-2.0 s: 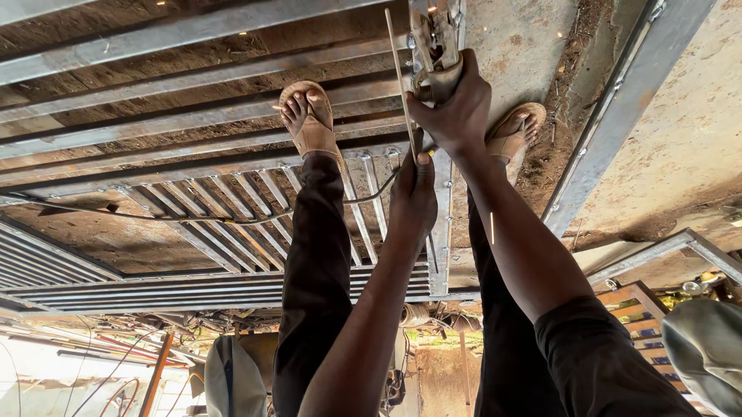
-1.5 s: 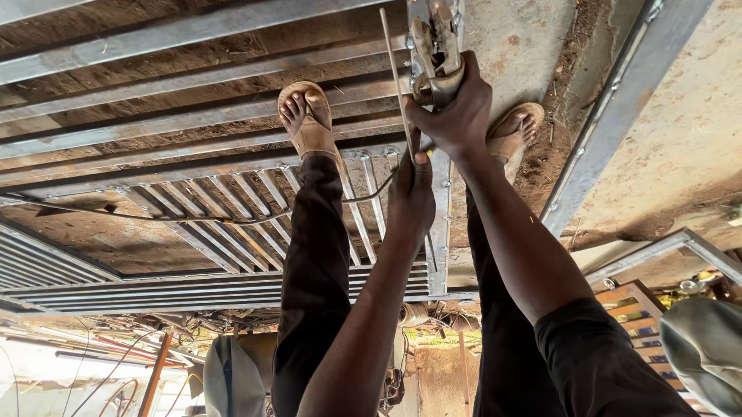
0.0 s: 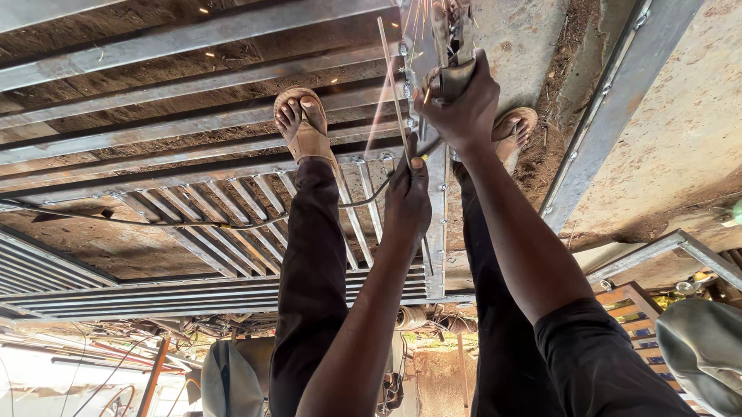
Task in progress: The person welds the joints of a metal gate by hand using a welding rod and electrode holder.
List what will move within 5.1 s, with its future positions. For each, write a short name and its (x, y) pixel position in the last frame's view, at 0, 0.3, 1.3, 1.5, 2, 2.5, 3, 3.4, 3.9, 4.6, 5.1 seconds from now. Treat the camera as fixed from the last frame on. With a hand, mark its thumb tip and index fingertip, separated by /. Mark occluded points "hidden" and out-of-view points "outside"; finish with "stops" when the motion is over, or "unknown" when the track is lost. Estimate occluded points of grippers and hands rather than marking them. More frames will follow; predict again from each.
clamp-style electrode holder with cable: (456, 63) (462, 61) (465, 58) (474, 60) (467, 57) (464, 54) (463, 53) (449, 62) (496, 56) (477, 76) (534, 82)
thin grey welding rod: (406, 144) (407, 144) (406, 143) (407, 144) (406, 144) (405, 145) (407, 144) (407, 145) (408, 145) (410, 127) (416, 133)
left hand: (418, 158)/(414, 138) (419, 155)/(420, 144) (418, 156)/(418, 144) (418, 157)/(413, 134) (419, 157)/(414, 136) (416, 161)/(422, 164) (419, 157)/(419, 145) (418, 158)/(412, 138) (422, 153)/(418, 130) (423, 158)/(419, 137) (430, 160)/(429, 142)
right hand: (425, 92)/(461, 62) (423, 91)/(456, 64) (429, 82)/(462, 58) (434, 79)/(487, 47) (432, 83)/(460, 58) (428, 82)/(459, 53) (427, 84)/(458, 52) (420, 91)/(446, 59) (456, 72)/(491, 52) (446, 105)/(475, 66) (484, 93)/(534, 64)

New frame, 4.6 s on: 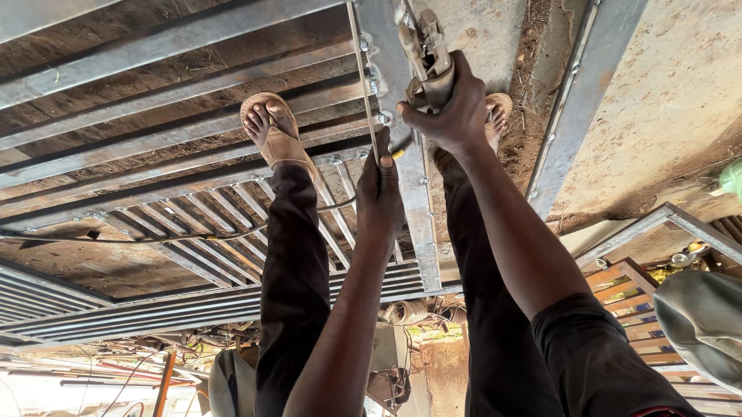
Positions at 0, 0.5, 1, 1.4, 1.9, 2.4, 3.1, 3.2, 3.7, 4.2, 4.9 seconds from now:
clamp-style electrode holder with cable: (434, 70) (489, 70) (575, 91) (713, 56) outside outside outside outside outside outside outside
thin grey welding rod: (372, 127) (379, 133) (398, 133) (491, 141) (646, 63) (651, 36) (557, 16) (562, 6) (543, 18) stops
left hand: (387, 157)/(384, 135) (394, 159)/(394, 139) (415, 140)/(425, 140) (506, 133)/(509, 126) (662, 70)/(661, 56) (653, 58)/(641, 29) (579, 33)/(559, 29) (585, 27)/(566, 24) (571, 33)/(546, 45) (577, 28)/(553, 49) (567, 34)/(548, 66)
right hand: (407, 101)/(431, 60) (442, 86)/(486, 52) (513, 111)/(569, 71) (635, 88)/(690, 58) (704, 49)/outside outside outside outside outside outside outside

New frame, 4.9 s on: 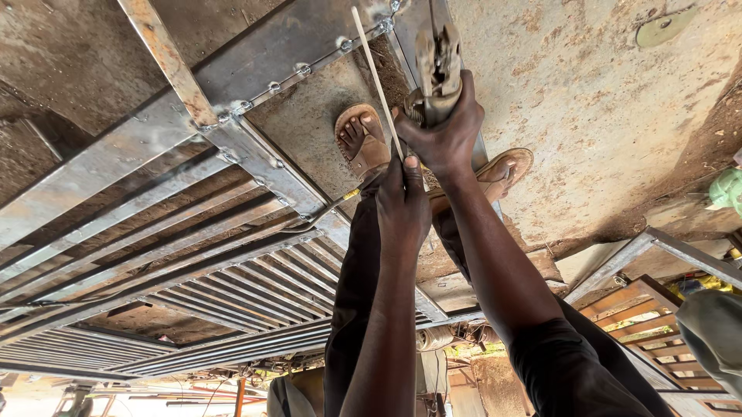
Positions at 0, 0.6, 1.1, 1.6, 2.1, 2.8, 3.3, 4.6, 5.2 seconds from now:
clamp-style electrode holder with cable: (439, 85) (443, 82) (448, 79) (459, 74) (443, 77) (445, 76) (448, 76) (450, 95) (439, 115)
left hand: (411, 157)/(417, 171) (415, 155)/(417, 161) (417, 156)/(424, 168) (421, 158)/(419, 149) (415, 158)/(422, 168) (415, 151)/(412, 156) (416, 153)/(422, 165) (400, 157)/(401, 165) (406, 162)/(408, 176)
right hand: (399, 99)/(437, 66) (400, 103)/(438, 70) (405, 100)/(440, 70) (415, 93)/(443, 64) (403, 97)/(444, 62) (403, 100)/(441, 67) (402, 98)/(458, 62) (409, 126)/(443, 89) (407, 144)/(444, 105)

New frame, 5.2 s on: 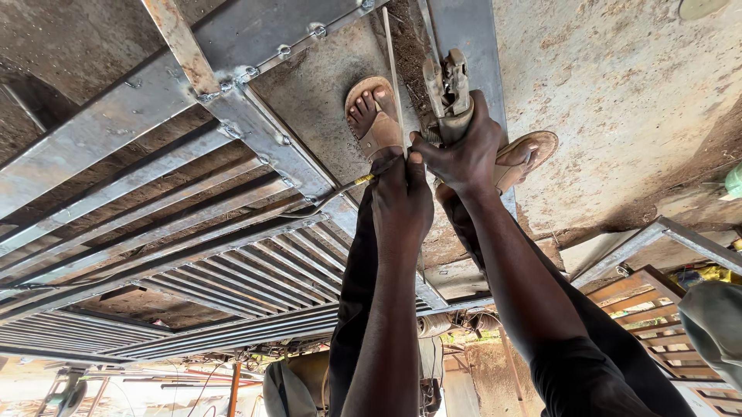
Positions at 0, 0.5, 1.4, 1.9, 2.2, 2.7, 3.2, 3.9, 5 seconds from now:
clamp-style electrode holder with cable: (451, 102) (446, 98) (453, 99) (451, 94) (455, 98) (453, 89) (458, 86) stops
right hand: (416, 132)/(457, 91) (411, 128)/(450, 98) (415, 126)/(455, 96) (410, 119)/(449, 87) (417, 118)/(454, 85) (416, 118)/(449, 90) (417, 111)/(453, 82) (415, 108)/(452, 78) (418, 113)/(463, 71)

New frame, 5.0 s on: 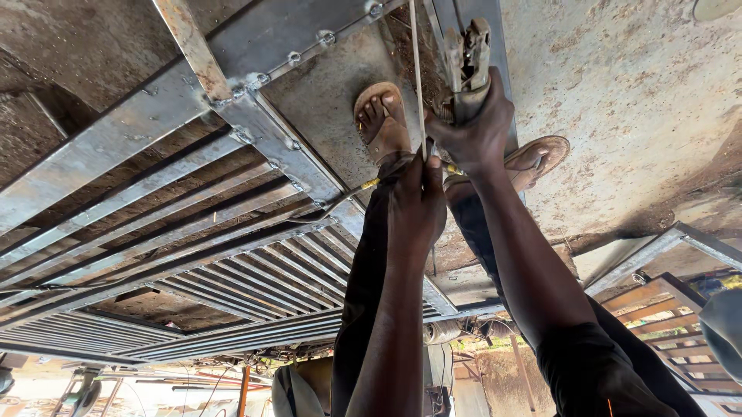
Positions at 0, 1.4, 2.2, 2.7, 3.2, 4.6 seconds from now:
clamp-style electrode holder with cable: (470, 79) (465, 76) (463, 76) (469, 71) (465, 69) (470, 62)
right hand: (429, 112)/(475, 69) (425, 105)/(459, 71) (422, 104)/(455, 69) (429, 95)/(461, 58) (424, 99)/(469, 53) (430, 91)/(462, 52)

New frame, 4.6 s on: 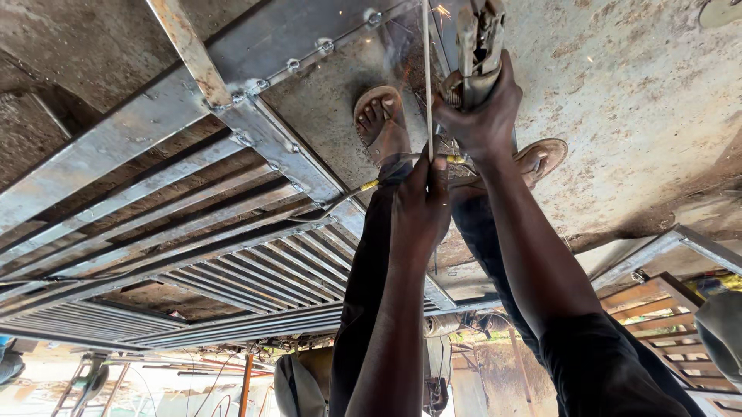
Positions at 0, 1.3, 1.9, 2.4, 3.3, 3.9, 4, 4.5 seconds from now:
left hand: (441, 158)/(440, 151) (438, 164)/(434, 156) (439, 170)/(436, 171) (439, 157)/(425, 150) (434, 158)/(437, 178) (435, 164)/(433, 159) (436, 162)/(434, 171) (435, 162)/(429, 149)
right hand: (439, 92)/(472, 53) (434, 80)/(483, 44) (436, 83)/(494, 41) (435, 83)/(467, 47) (433, 78)/(470, 42) (433, 86)/(474, 49) (441, 72)/(493, 25) (436, 81)/(474, 42)

